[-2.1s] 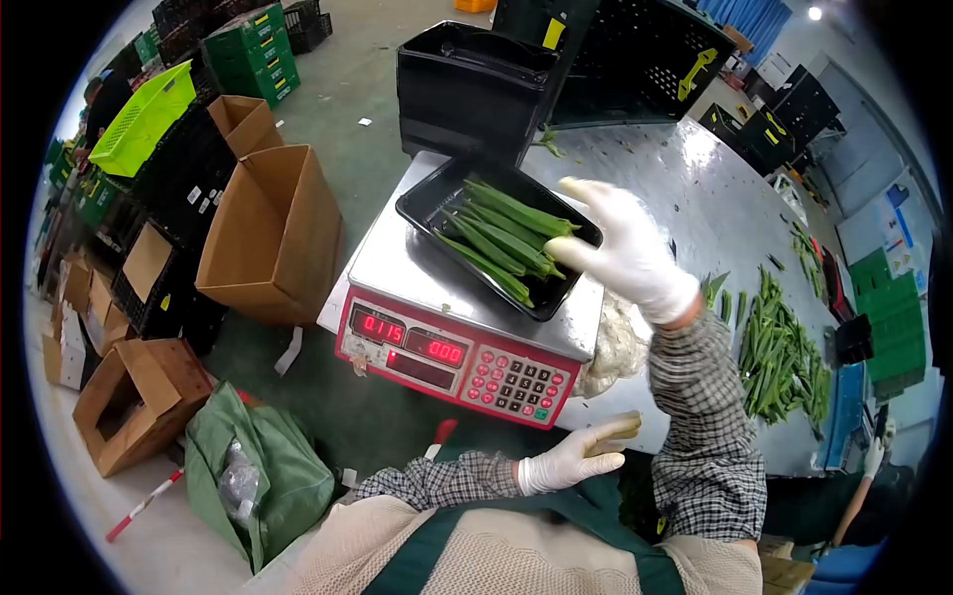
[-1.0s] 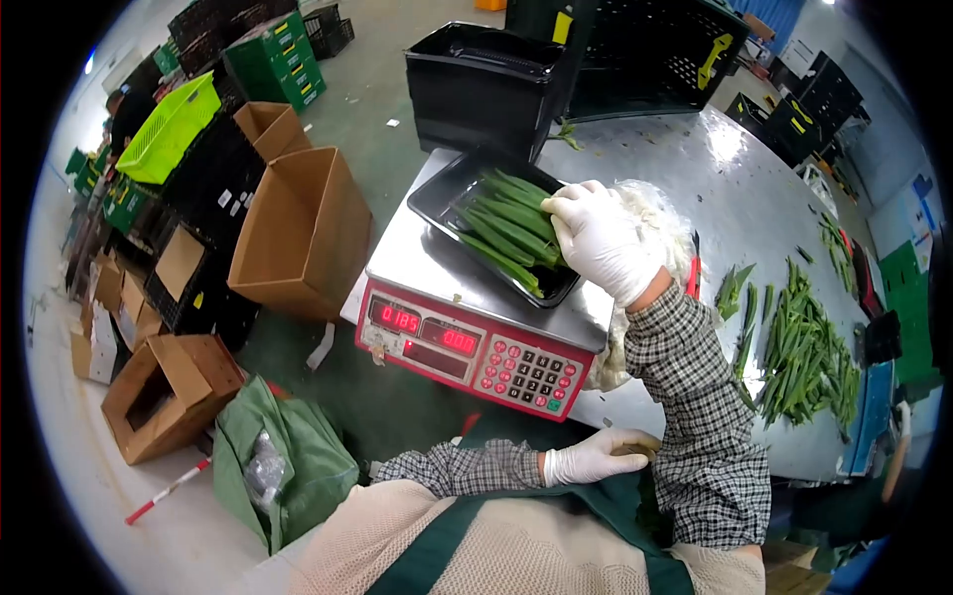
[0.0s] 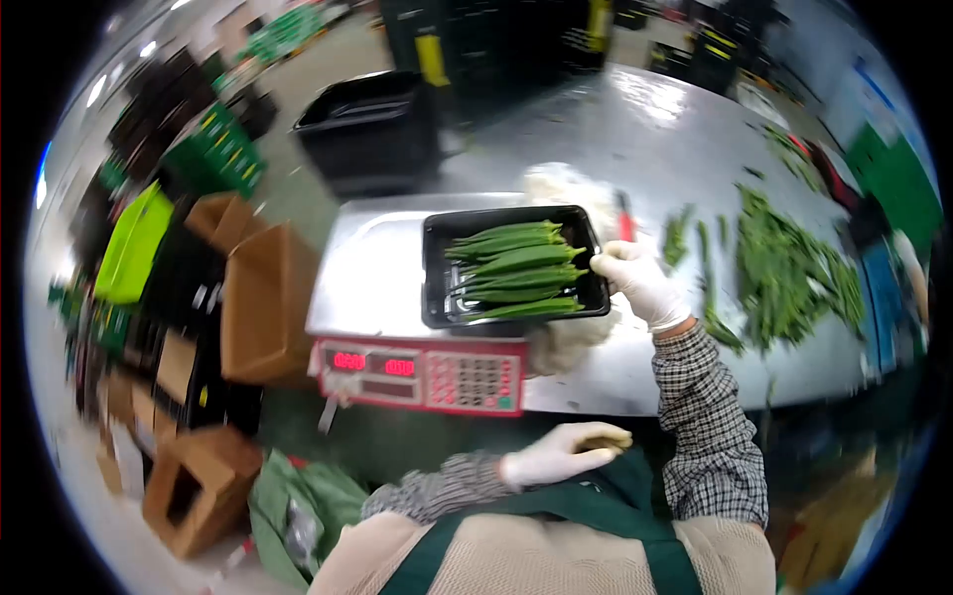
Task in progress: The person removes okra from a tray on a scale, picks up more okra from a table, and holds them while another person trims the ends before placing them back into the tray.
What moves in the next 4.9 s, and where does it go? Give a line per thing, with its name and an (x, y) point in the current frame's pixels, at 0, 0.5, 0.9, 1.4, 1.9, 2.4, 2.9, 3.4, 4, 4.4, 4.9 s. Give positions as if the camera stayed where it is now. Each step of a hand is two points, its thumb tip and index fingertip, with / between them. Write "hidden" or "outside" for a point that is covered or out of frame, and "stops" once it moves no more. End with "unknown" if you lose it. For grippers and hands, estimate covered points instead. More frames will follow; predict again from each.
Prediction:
black plastic tray of okra: (515, 266) (826, 353) (838, 371) (845, 364) stops
black plastic tray: hidden hidden hidden (402, 88) (417, 256) stops
large bunch of okra: hidden hidden hidden hidden hidden hidden hidden (707, 279) (671, 342) (679, 344) (663, 332)
okra pod: hidden hidden hidden hidden (673, 235) (691, 301) hidden hidden hidden hidden hidden
left hand: (611, 456)/(627, 438) (403, 81)/(384, 58) (394, 101)/(379, 108) (440, 131)/(420, 114) (628, 395)/(636, 353) (683, 400)/(685, 381) (670, 349)/(679, 353) (682, 370)/(686, 369) (676, 354)/(685, 350) (679, 361)/(680, 357) (664, 342)/(676, 337)
right hand: (594, 260)/(589, 268) (830, 400)/(825, 402) (837, 407)/(832, 407) (783, 322)/(788, 310) (678, 250)/(681, 239) (706, 318)/(712, 308) (757, 379)/(760, 366) (731, 304)/(718, 303) (692, 367)/(684, 367) (691, 347)/(691, 340) (748, 342)/(749, 330)

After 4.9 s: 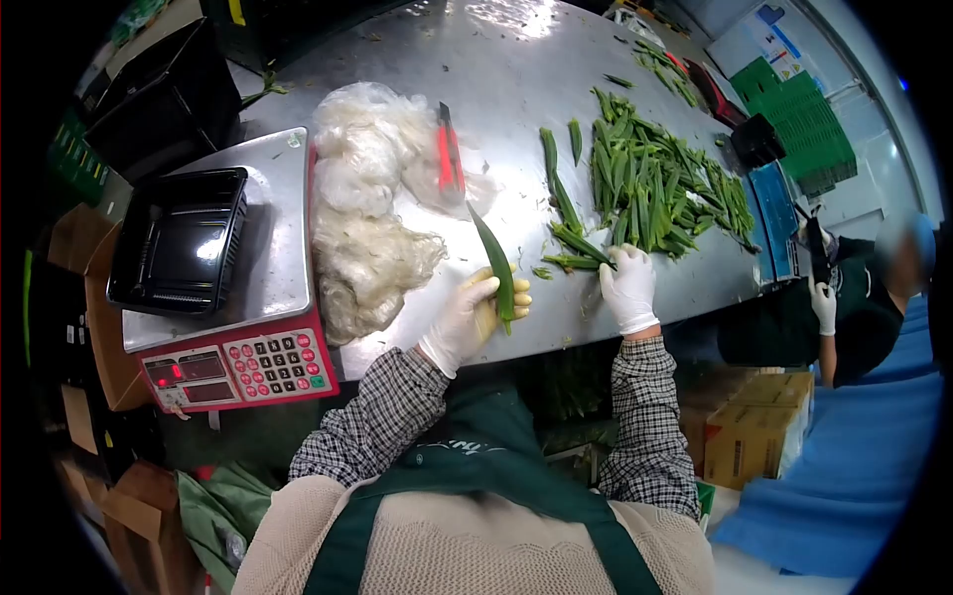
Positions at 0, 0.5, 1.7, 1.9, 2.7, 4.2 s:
short okra pod: (548, 150) (548, 150) (548, 150) (548, 150) (540, 140) (549, 129)
right hand: (615, 263)/(615, 250) (611, 238)/(603, 237) (564, 211)/(560, 196) (556, 216)/(550, 206) (551, 155)/(556, 151) (572, 218)/(573, 206)

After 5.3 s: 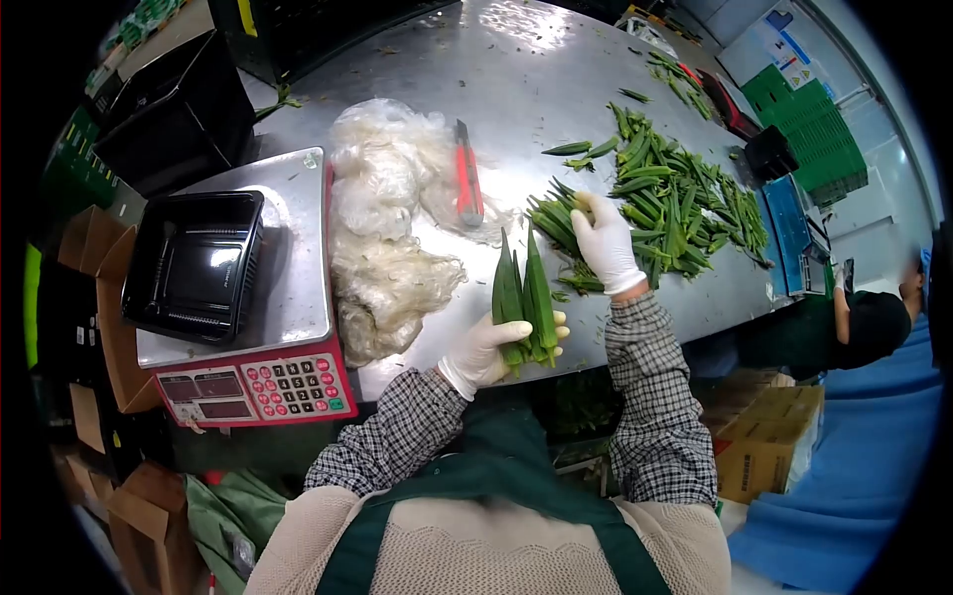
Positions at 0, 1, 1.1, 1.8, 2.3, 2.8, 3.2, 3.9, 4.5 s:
left hand: (528, 326)/(548, 302) (513, 304)/(535, 290) (513, 306)/(535, 291) (515, 306)/(536, 294) (512, 303)/(532, 292) (509, 304)/(533, 292) (509, 311)/(539, 295) stops
right hand: (576, 212)/(581, 196) (567, 241)/(568, 226) (590, 233)/(587, 220) (550, 296)/(533, 285) (561, 220)/(561, 209) (600, 245)/(596, 223) (567, 274)/(551, 261) (626, 227)/(631, 206) (578, 330)/(580, 292)

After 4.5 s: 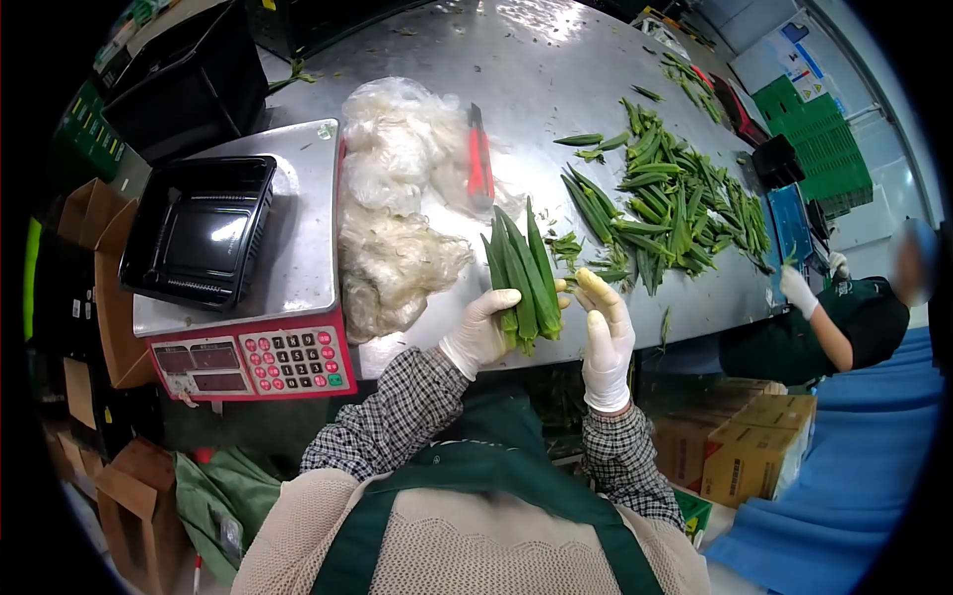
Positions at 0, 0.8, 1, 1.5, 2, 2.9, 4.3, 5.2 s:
large bunch of okra: (523, 277) (549, 277) (555, 268) (211, 127) (209, 230) stops
left hand: (515, 293)/(552, 273) (531, 338)/(512, 282) (483, 330)/(466, 279) (488, 360)/(479, 316) (483, 356)/(483, 318) (373, 388)/(357, 338) (480, 389)/(484, 356) (468, 363)/(459, 339)
right hand: (586, 316)/(589, 277) (564, 331)/(526, 288) (587, 320)/(530, 274) (193, 221)/(206, 130) (280, 172)/(270, 113) (488, 312)/(479, 299) (599, 255)/(603, 237) (620, 265)/(633, 247)

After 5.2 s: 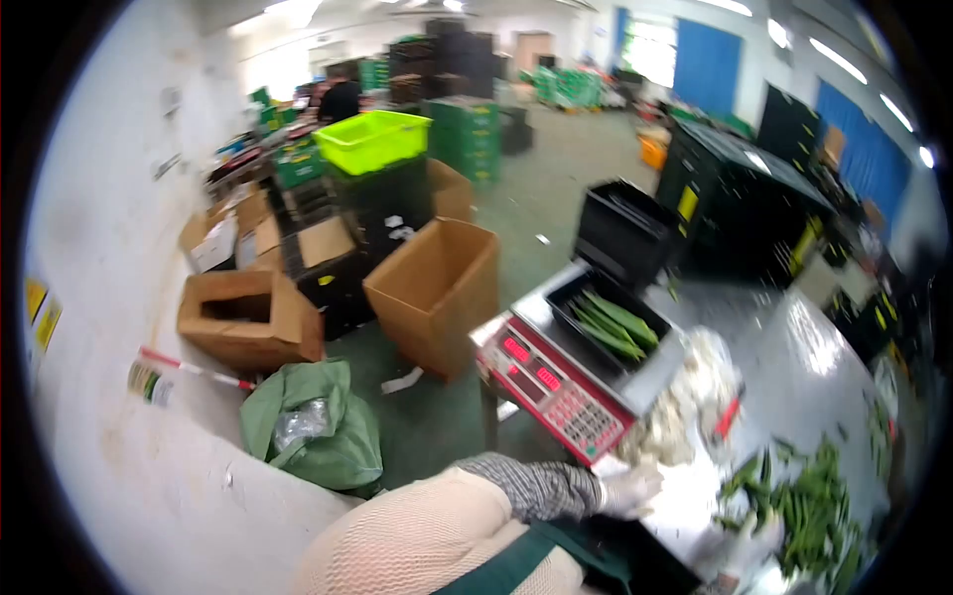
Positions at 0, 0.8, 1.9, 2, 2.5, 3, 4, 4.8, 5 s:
left hand: (648, 508)/(657, 491) (655, 508)/(673, 487) (651, 507)/(662, 486) (650, 507)/(663, 486) (682, 491)/(693, 471) (683, 491)/(691, 489) (683, 482)/(689, 490) stops
right hand: (755, 522)/(770, 513) (790, 491)/(801, 485) (817, 441)/(823, 436) (814, 435)/(817, 432) (713, 481)/(710, 476) (720, 518)/(717, 513) (735, 526)/(740, 523) (744, 474)/(750, 476) (757, 473)/(750, 470)

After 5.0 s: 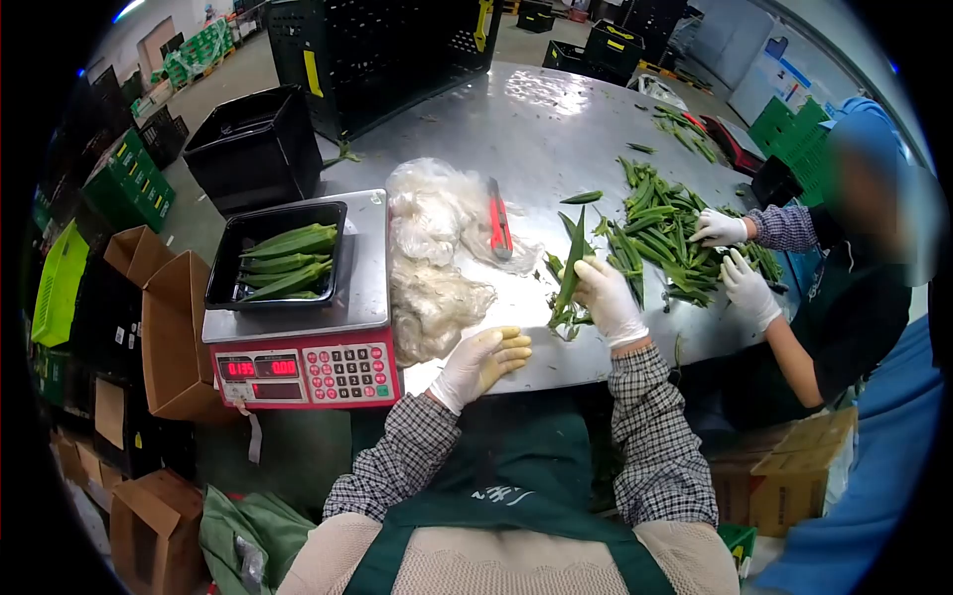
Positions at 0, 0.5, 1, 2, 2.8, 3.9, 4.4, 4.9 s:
small bunch of okra: (573, 260) (489, 337) (481, 336) (486, 333) (485, 336) (490, 333) stops
right hand: (578, 263)/(567, 264) (552, 278)/(552, 267) (584, 267)/(580, 254) (567, 312)/(568, 303) (581, 301)/(585, 288) (518, 371)/(526, 354) (513, 347)/(519, 329) (540, 309)/(542, 290)

